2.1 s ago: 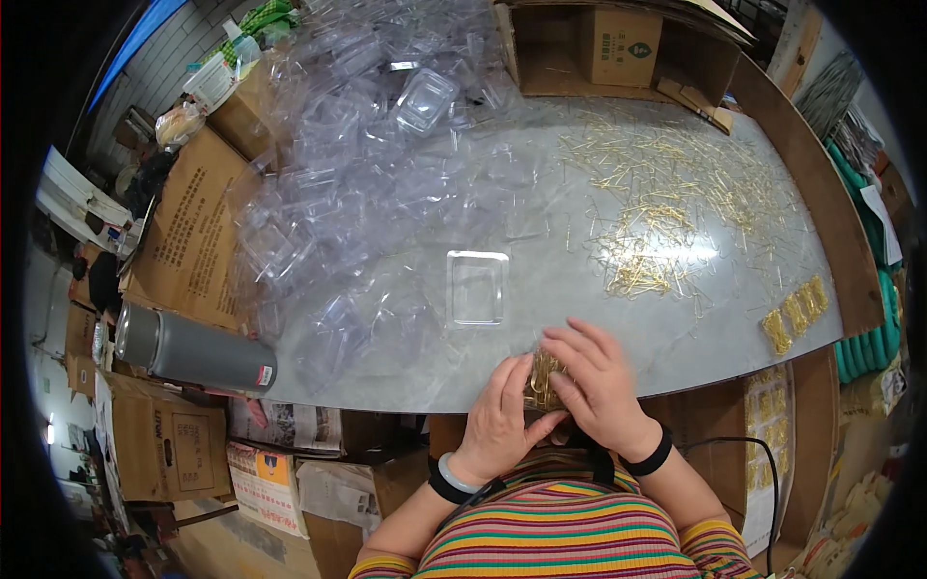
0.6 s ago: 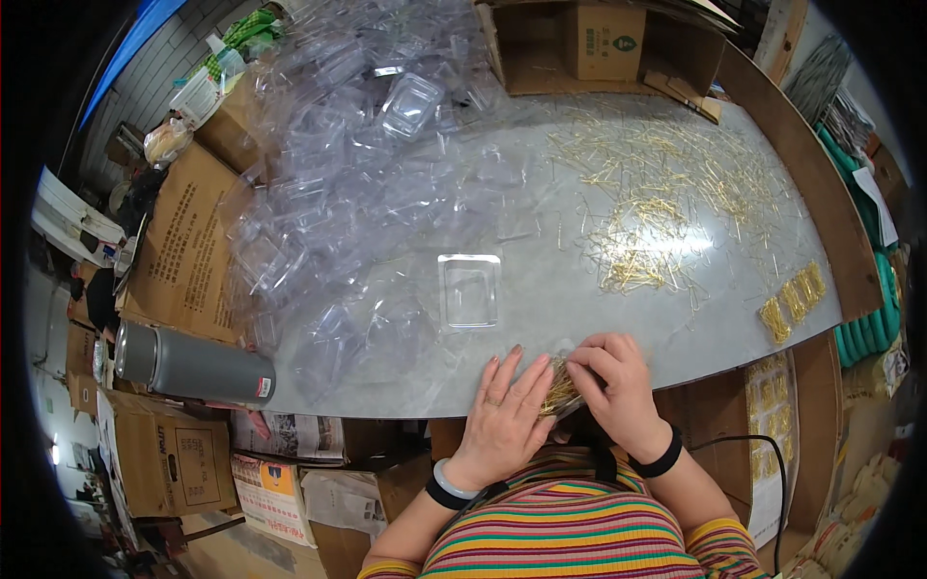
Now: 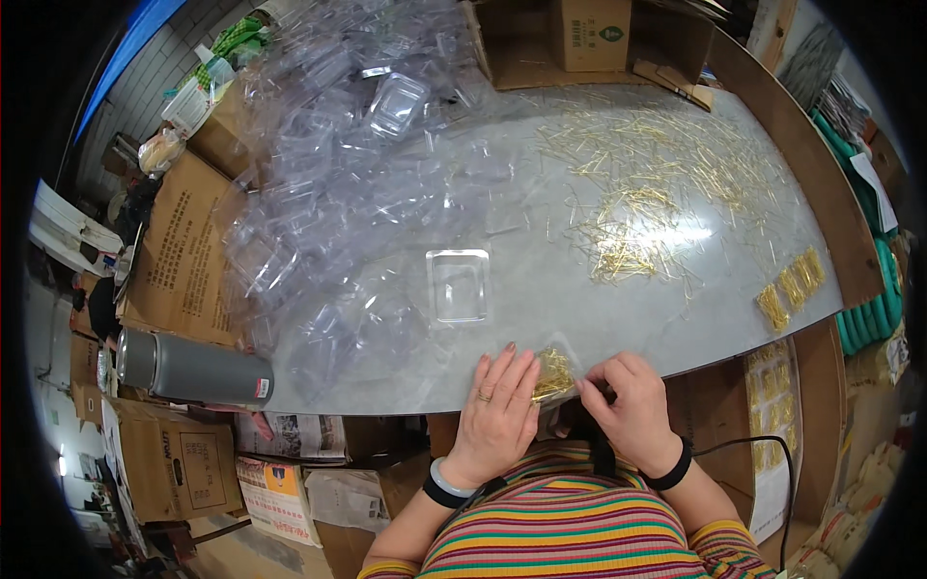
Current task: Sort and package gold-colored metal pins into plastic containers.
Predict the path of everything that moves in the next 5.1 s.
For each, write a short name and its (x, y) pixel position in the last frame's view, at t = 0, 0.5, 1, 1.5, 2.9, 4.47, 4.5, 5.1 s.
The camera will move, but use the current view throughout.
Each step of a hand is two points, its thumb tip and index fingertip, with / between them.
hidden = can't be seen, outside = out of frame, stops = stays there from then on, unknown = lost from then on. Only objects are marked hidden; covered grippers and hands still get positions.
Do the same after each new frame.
clear plastic tray filled with gold pins: (552, 375) (546, 375) (527, 386) (529, 378) (544, 358) (483, 335) stops
bunch of gold pins: (627, 250) (627, 250) (627, 250) (627, 250) (627, 250) (591, 301) (590, 301) (596, 317)
left hand: (531, 406)/(535, 361) (533, 407)/(528, 357) (536, 415)/(480, 345) (529, 428)/(470, 342) (544, 406)/(525, 344) (560, 374)/(547, 324) (560, 373)/(546, 322) (590, 363)/(571, 297)
right hand: (584, 383)/(596, 382) (569, 381)/(575, 365) (517, 398)/(530, 363) (527, 392)/(535, 363) (592, 355)/(586, 297) (579, 347)/(579, 311) (579, 348)/(576, 315) (620, 366)/(609, 332)

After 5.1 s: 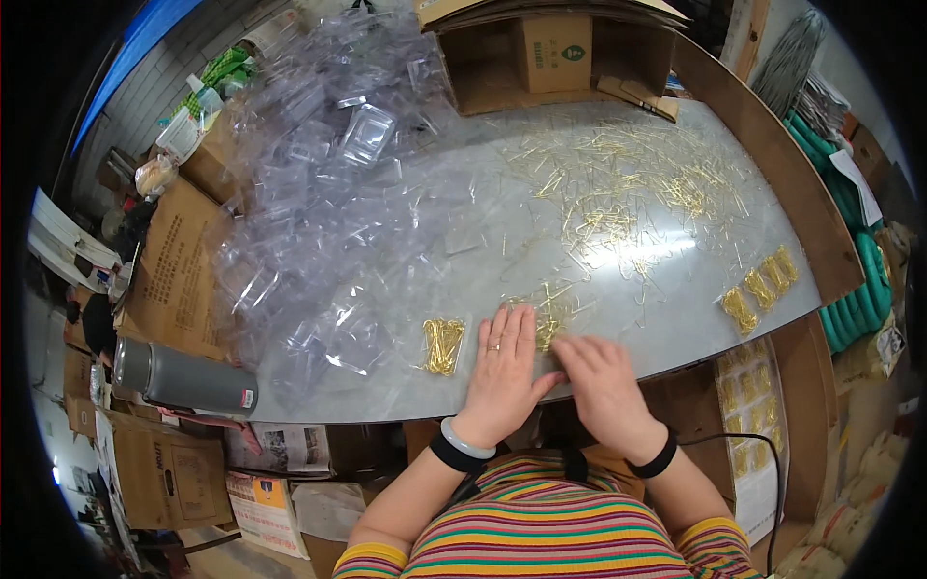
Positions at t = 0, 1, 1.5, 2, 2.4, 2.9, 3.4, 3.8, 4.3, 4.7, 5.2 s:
bunch of gold pins: (546, 327) (524, 322) (523, 329) (526, 340) (528, 344) (533, 345) (545, 356) (543, 356) (560, 348) (554, 350) (531, 351)
left hand: (551, 373)/(527, 311) (544, 365)/(524, 327) (535, 368)/(534, 349) (537, 367)/(522, 330) (543, 384)/(508, 317) (539, 386)/(518, 321) (537, 390)/(537, 330) (533, 385)/(526, 329) (549, 384)/(544, 332) (543, 386)/(532, 319) (503, 391)/(493, 346)
right hand: (578, 375)/(564, 343) (589, 273)/(580, 258) (556, 302)/(537, 286) (552, 386)/(573, 313) (570, 358)/(565, 316) (578, 362)/(557, 341) (565, 372)/(551, 316) (574, 377)/(563, 324) (585, 353)/(582, 322) (569, 377)/(564, 323) (550, 375)/(549, 336)

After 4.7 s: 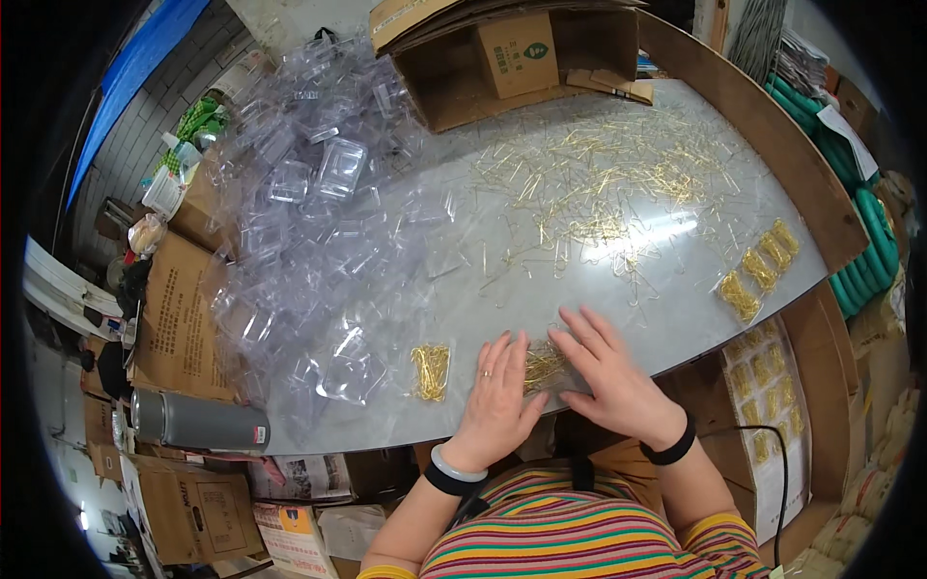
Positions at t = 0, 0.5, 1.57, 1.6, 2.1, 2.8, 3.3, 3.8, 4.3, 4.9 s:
bunch of gold pins: (542, 365) (519, 368) (541, 367) (540, 367) (542, 371) (535, 360) (531, 356) (535, 358) (546, 372) (549, 375)
left hand: (543, 397)/(522, 333) (502, 406)/(486, 363) (537, 394)/(530, 343) (538, 394)/(529, 343) (541, 395)/(537, 362) (528, 383)/(521, 340) (528, 388)/(515, 339) (537, 385)/(532, 351) (535, 395)/(540, 362) (536, 397)/(535, 346)
right hand: (567, 387)/(555, 333) (547, 387)/(541, 348) (558, 389)/(562, 336) (562, 392)/(567, 344) (583, 382)/(585, 369) (574, 375)/(568, 348) (560, 407)/(550, 380) (575, 348)/(574, 340) (581, 353)/(578, 342) (584, 376)/(582, 349)

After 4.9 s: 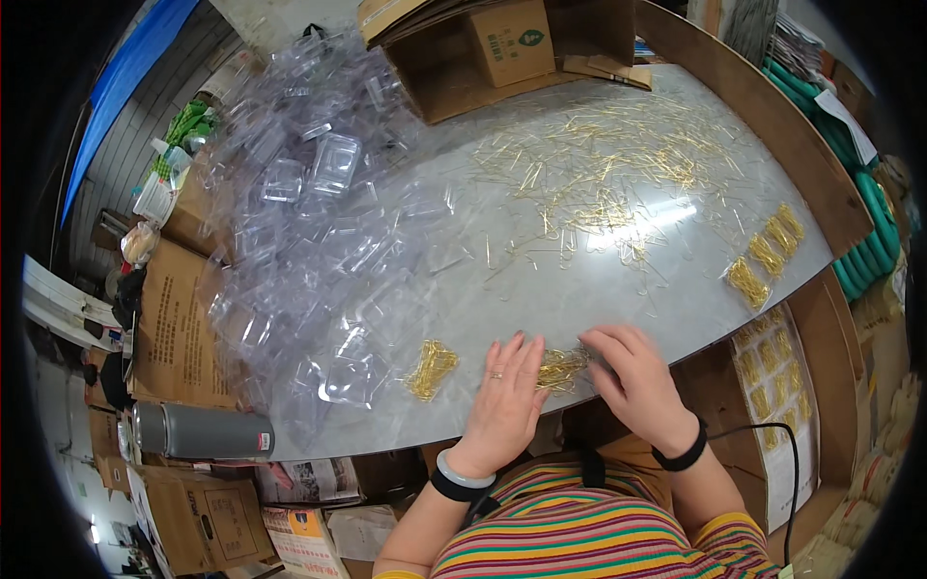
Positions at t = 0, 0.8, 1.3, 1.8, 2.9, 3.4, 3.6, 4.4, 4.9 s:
bunch of gold pins: (558, 369) (554, 368) (549, 366) (539, 368) (519, 368) (533, 362) (537, 360) (543, 362) (570, 357)
left hand: (544, 392)/(542, 340) (545, 387)/(541, 350) (544, 388)/(537, 343) (538, 392)/(519, 332) (511, 397)/(489, 348) (519, 395)/(500, 348) (523, 389)/(510, 351) (541, 386)/(531, 342) (562, 391)/(555, 328)
right hand: (593, 369)/(590, 342) (581, 382)/(587, 363) (571, 375)/(566, 355) (551, 390)/(544, 336) (540, 388)/(527, 349) (555, 382)/(541, 339) (559, 381)/(550, 336) (559, 386)/(547, 345) (577, 385)/(578, 323)

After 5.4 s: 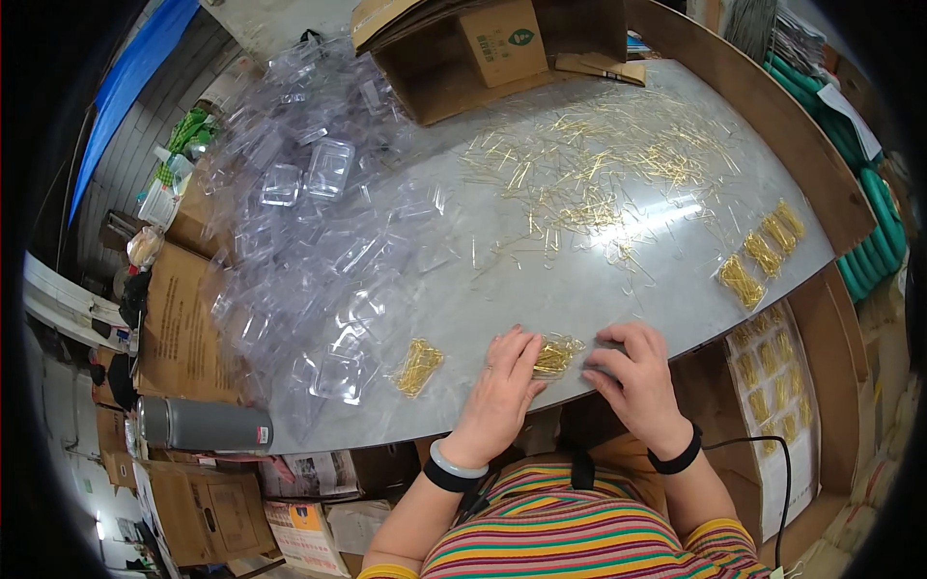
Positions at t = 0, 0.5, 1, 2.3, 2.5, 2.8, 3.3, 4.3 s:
bunch of gold pins: (555, 355) (552, 355) (532, 362) (530, 350) (535, 343) (535, 347) (512, 393) (517, 372)
clear plastic tray: hidden hidden hidden (370, 312) (361, 303) (472, 446) (529, 430) (517, 364)
left hand: (539, 384)/(538, 337) (538, 384)/(535, 336) (529, 381)/(513, 326) (363, 307)/(348, 303) (351, 300)/(344, 300) (438, 419)/(433, 413) (495, 426)/(515, 416) (529, 389)/(496, 339)
right hand: (593, 374)/(595, 353) (586, 368)/(575, 339) (542, 383)/(530, 336) (560, 355)/(548, 335) (564, 351)/(552, 330) (566, 355)/(551, 336) (549, 392)/(524, 375) (549, 371)/(526, 358)

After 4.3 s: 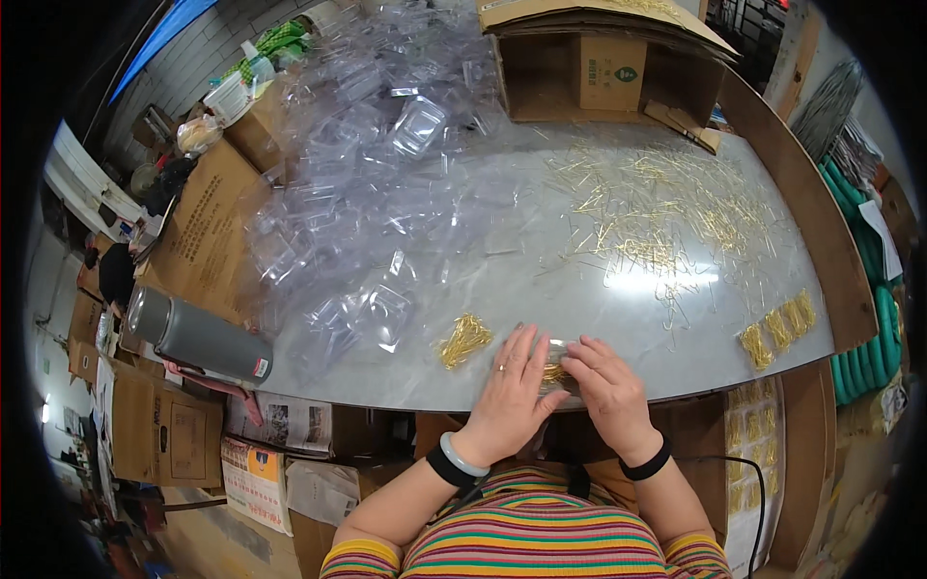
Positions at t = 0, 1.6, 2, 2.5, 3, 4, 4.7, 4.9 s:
bunch of gold pins: (553, 372) (557, 381) (574, 379) (577, 380) (574, 372) (568, 383) (569, 366) (567, 361)
clear plastic tray: (555, 365) (557, 377) (574, 374) (577, 375) (576, 370) (574, 376) (572, 359) (570, 356)
left hand: (558, 391)/(544, 336) (566, 400)/(553, 346) (566, 400)/(557, 362) (560, 398)/(560, 365) (557, 399)/(564, 358) (536, 424)/(547, 337) (555, 396)/(562, 352) (555, 395)/(560, 355)
right hand: (581, 379)/(567, 361) (577, 367)/(573, 352) (596, 397)/(598, 368) (578, 405)/(594, 363) (589, 392)/(597, 363) (547, 415)/(564, 365) (566, 399)/(587, 342) (569, 407)/(581, 353)

